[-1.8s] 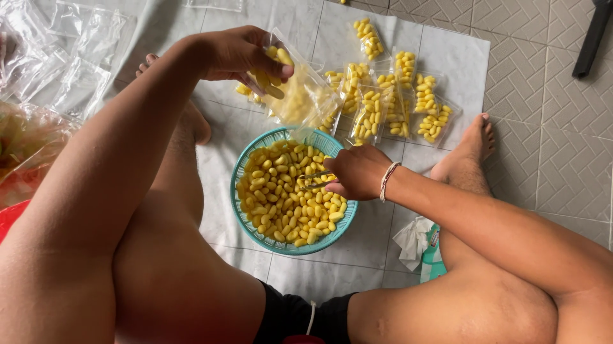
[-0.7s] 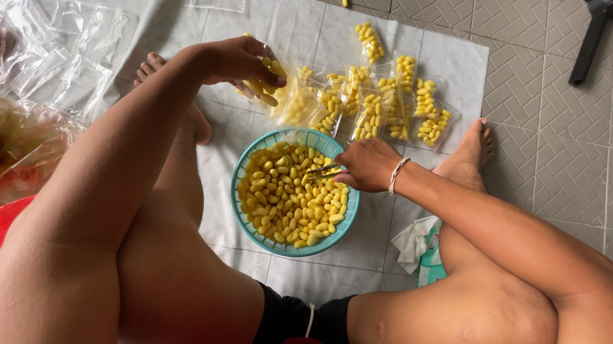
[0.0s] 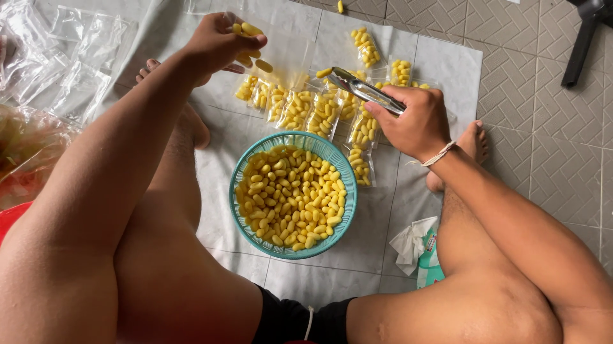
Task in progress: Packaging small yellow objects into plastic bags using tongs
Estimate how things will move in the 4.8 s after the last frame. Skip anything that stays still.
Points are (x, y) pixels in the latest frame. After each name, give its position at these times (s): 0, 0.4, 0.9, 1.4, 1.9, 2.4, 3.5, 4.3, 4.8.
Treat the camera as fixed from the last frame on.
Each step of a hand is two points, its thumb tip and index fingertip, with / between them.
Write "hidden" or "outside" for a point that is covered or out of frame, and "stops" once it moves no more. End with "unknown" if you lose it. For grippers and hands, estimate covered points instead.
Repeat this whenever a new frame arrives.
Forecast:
metal tongs: (366, 91) (365, 86) (363, 93) (354, 98) (360, 108) (358, 110) (355, 112) (345, 157) (304, 161)
clear plastic bag of yellow pieces: (268, 53) (274, 54) (286, 58) (299, 73) (303, 83) (303, 84) (305, 90) (285, 71) (293, 82)
small yellow oval piece: (324, 73) (323, 63) (313, 71) (304, 79) (304, 94) (302, 96) hidden hidden hidden
left hand: (266, 39)/(250, 38) (274, 38)/(261, 41) (283, 59)/(277, 48) (295, 84)/(296, 69) (295, 91)/(297, 72) (296, 94)/(298, 74) (299, 104)/(304, 85) (277, 79)/(279, 58) (289, 89)/(290, 69)
right hand: (367, 104)/(378, 98) (365, 99)/(384, 97) (360, 104)/(374, 100) (355, 111)/(371, 103) (363, 119)/(370, 104) (360, 123)/(368, 103) (357, 124)/(364, 108) (344, 167)/(356, 160) (311, 172)/(318, 156)

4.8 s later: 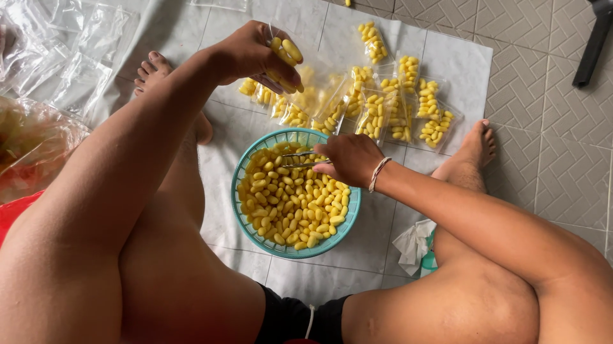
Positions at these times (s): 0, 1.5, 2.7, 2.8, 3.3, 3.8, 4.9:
metal tongs: (308, 160) (387, 80) (375, 89) (374, 92) (387, 88) (383, 86) (391, 95)
clear plastic bag of yellow pieces: (300, 78) (295, 42) (310, 67) (309, 71) (315, 64) (315, 66) (272, 25)
small yellow oval piece: hidden (338, 60) (327, 80) (327, 85) (325, 72) (324, 68) hidden
left hand: (296, 86)/(297, 65) (291, 56)/(281, 33) (305, 75)/(306, 55) (311, 50)/(302, 56) (306, 22)/(298, 52) (321, 64)/(305, 51) (280, 28)/(268, 8)
right hand: (316, 170)/(323, 154) (388, 93)/(402, 73) (374, 106)/(387, 82) (372, 110)/(386, 84) (386, 102)/(406, 82) (381, 98)/(399, 79) (394, 111)/(408, 87)

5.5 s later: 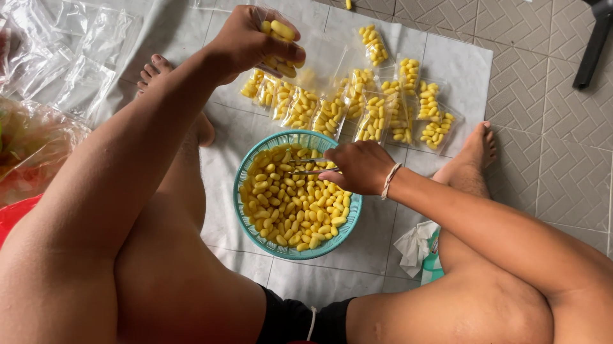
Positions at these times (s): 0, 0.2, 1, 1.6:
metal tongs: (314, 166) (310, 166) (391, 88) (382, 83)
clear plastic bag of yellow pieces: (295, 52) (296, 51) (300, 47) (314, 57)
small yellow oval piece: hidden (285, 166) (340, 66) (331, 52)
left hand: (303, 58)/(293, 42) (302, 57)/(293, 40) (300, 52)/(288, 34) (322, 65)/(313, 48)
right hand: (322, 177)/(332, 162) (317, 176)/(331, 166) (393, 101)/(405, 85) (382, 99)/(400, 81)

